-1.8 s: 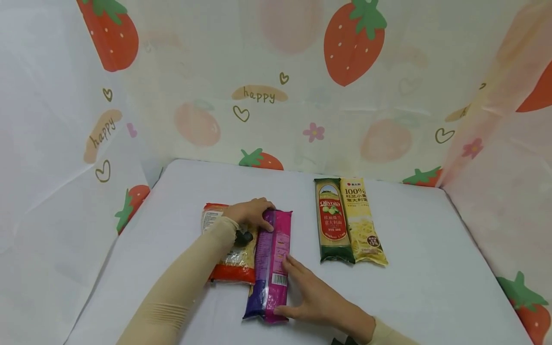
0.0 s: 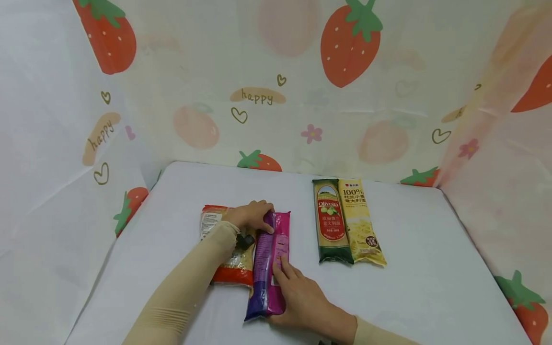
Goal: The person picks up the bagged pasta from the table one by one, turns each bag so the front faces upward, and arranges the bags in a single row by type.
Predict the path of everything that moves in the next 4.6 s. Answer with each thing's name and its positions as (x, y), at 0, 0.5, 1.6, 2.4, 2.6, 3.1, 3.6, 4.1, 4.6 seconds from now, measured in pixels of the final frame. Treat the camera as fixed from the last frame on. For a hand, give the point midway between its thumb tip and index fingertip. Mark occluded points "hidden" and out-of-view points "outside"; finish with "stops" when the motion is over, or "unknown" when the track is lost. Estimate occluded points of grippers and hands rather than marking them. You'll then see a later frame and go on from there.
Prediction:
purple spaghetti bag: (269, 266) (275, 266) (286, 253) (287, 245) (287, 245) (286, 244) (286, 241) stops
left hand: (271, 219) (274, 218) (279, 205) (275, 192) stops
right hand: (266, 283) (273, 281) (285, 273) (288, 269) (288, 269) (286, 269) (287, 265) (288, 259) (290, 258)

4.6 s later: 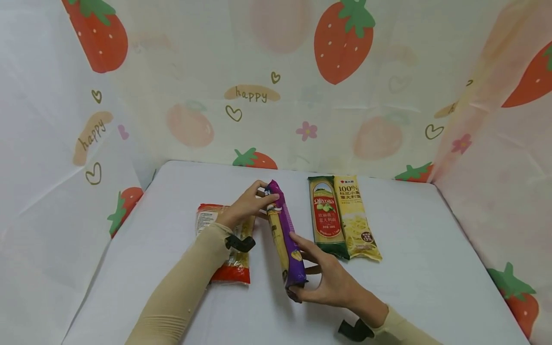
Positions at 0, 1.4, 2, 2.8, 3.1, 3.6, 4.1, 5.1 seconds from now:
purple spaghetti bag: (285, 236) (292, 234) (291, 231) (285, 233) (285, 234) (289, 226) (293, 219) (297, 216)
left hand: (272, 192) (270, 191) (268, 187) (267, 185) (269, 185) (279, 184) (285, 182) (292, 187)
right hand: (286, 255) (297, 245) (298, 243) (293, 249) (292, 252) (292, 244) (294, 233) (299, 227)

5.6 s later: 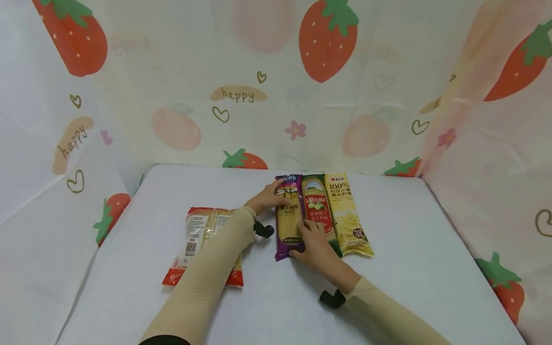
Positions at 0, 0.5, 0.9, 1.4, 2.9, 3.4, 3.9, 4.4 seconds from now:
red and clear bag of short pasta: (210, 246) (210, 246) (210, 246) (210, 246) (213, 250) (218, 250) (227, 245) (238, 236)
left hand: (284, 188) (282, 192) (264, 197) (228, 197) (209, 218) (214, 220) (219, 216) (226, 202)
right hand: (289, 233) (287, 235) (277, 237) (254, 244) (221, 259) (229, 255) (240, 248) (250, 240)

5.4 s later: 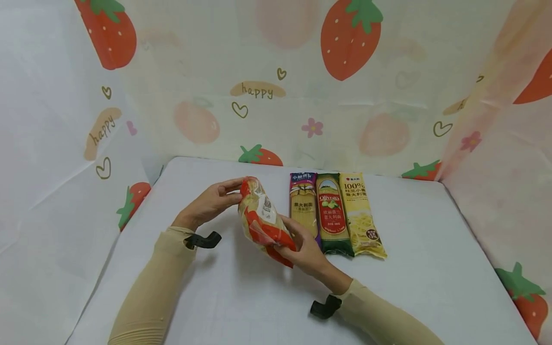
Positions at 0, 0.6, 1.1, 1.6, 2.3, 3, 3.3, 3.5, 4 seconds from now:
red and clear bag of short pasta: (263, 221) (262, 222) (257, 219) (255, 218) (260, 220) (263, 216) (267, 211) (271, 206) (271, 204)
left hand: (246, 187) (250, 187) (246, 183) (247, 179) (254, 180) (243, 183) (240, 184) (241, 186) (247, 187)
right hand: (271, 225) (270, 225) (265, 226) (265, 217) (270, 216) (275, 217) (279, 213) stops

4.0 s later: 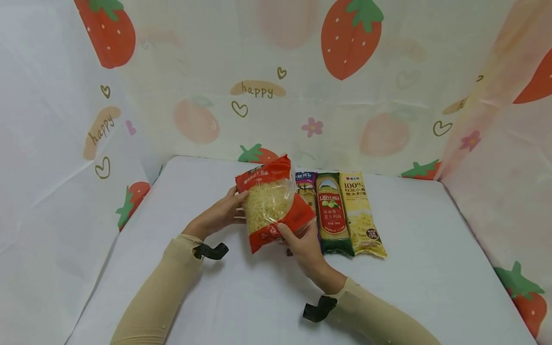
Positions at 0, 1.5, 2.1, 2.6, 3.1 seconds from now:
red and clear bag of short pasta: (272, 203) (252, 192) (249, 190) stops
left hand: (247, 187) (236, 170) stops
right hand: (281, 211) (268, 205) (263, 200) stops

